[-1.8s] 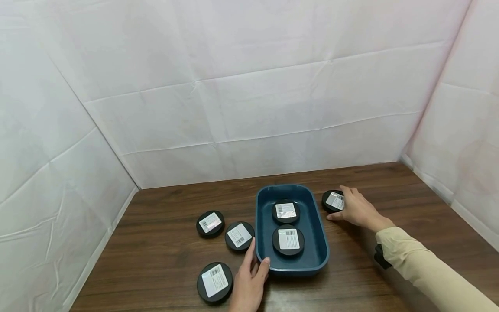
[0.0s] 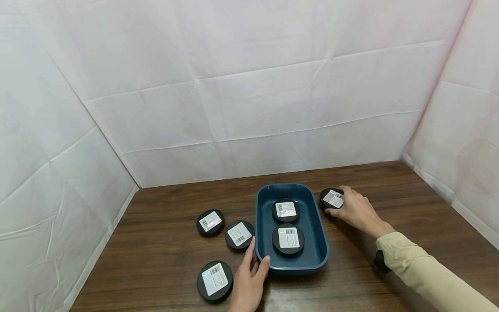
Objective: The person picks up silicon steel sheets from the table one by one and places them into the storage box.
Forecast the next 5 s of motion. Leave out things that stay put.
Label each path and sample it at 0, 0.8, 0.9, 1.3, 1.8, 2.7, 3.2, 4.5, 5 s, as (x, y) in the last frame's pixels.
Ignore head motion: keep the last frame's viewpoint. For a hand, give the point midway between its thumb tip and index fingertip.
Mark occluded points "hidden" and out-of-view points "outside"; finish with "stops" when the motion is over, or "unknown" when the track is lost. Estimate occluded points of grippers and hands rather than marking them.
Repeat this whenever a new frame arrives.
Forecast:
black round steel disc with white label: (333, 199) (336, 195) (337, 195) (338, 195) (336, 195) (336, 195) (334, 192) (322, 192) (318, 191)
right hand: (332, 197) (335, 195) (335, 195) (335, 196) (333, 196) (333, 196) (331, 193) (321, 193) (318, 192)

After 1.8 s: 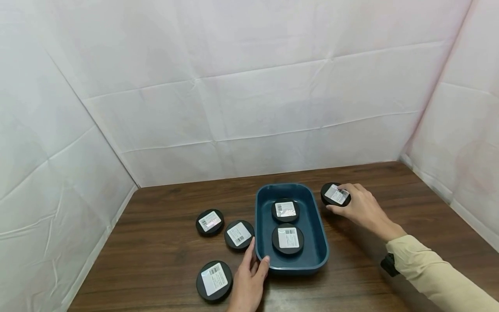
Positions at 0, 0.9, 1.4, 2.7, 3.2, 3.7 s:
black round steel disc with white label: (336, 195) (335, 195) (334, 192) (321, 193) (318, 191) (311, 191)
right hand: (333, 196) (332, 196) (331, 194) (321, 194) (318, 192) (312, 193)

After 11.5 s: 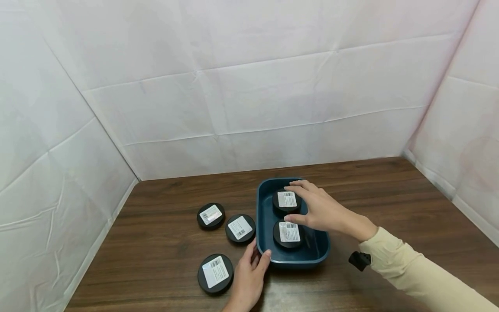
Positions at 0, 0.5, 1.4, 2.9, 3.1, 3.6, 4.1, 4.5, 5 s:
right hand: (287, 201) (294, 207) (309, 217) (314, 228) stops

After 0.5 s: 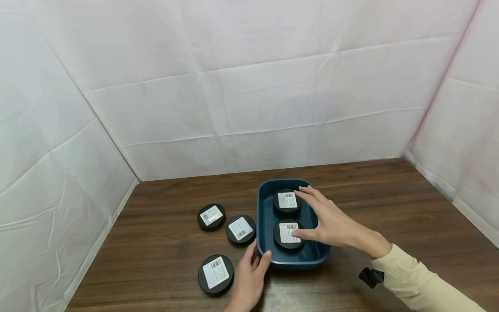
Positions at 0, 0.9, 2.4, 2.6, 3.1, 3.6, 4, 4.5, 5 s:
left hand: (267, 238) (267, 239) (267, 239) (267, 239) (266, 241) (266, 243) (265, 250) (259, 272) (242, 268)
right hand: (294, 208) (309, 218) (314, 229) stops

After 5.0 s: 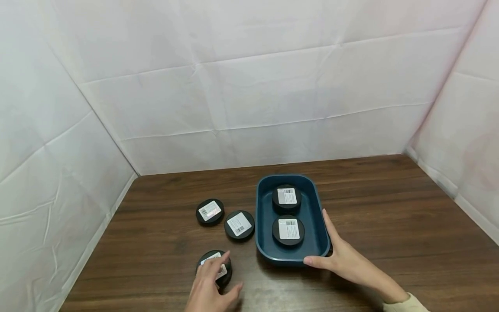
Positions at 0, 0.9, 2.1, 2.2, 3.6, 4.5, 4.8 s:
black round steel disc with white label: (214, 269) (214, 269) (214, 269) (214, 269) (216, 262) (225, 247) (227, 248)
left hand: (240, 264) (216, 267) (220, 266) (220, 266) (220, 260) (230, 246) (234, 246)

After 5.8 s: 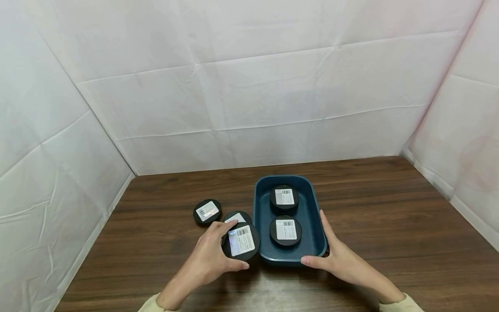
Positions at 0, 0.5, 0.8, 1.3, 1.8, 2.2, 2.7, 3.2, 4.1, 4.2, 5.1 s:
black round steel disc with white label: (241, 242) (248, 239) (251, 235) (258, 234) (266, 233) (272, 229) (277, 229) (280, 229) (283, 225) (284, 226) (288, 229)
left hand: (247, 239) (254, 236) (257, 233) (262, 232) (269, 229) (274, 226) (279, 226) (280, 226) (284, 223) (285, 223) (289, 226)

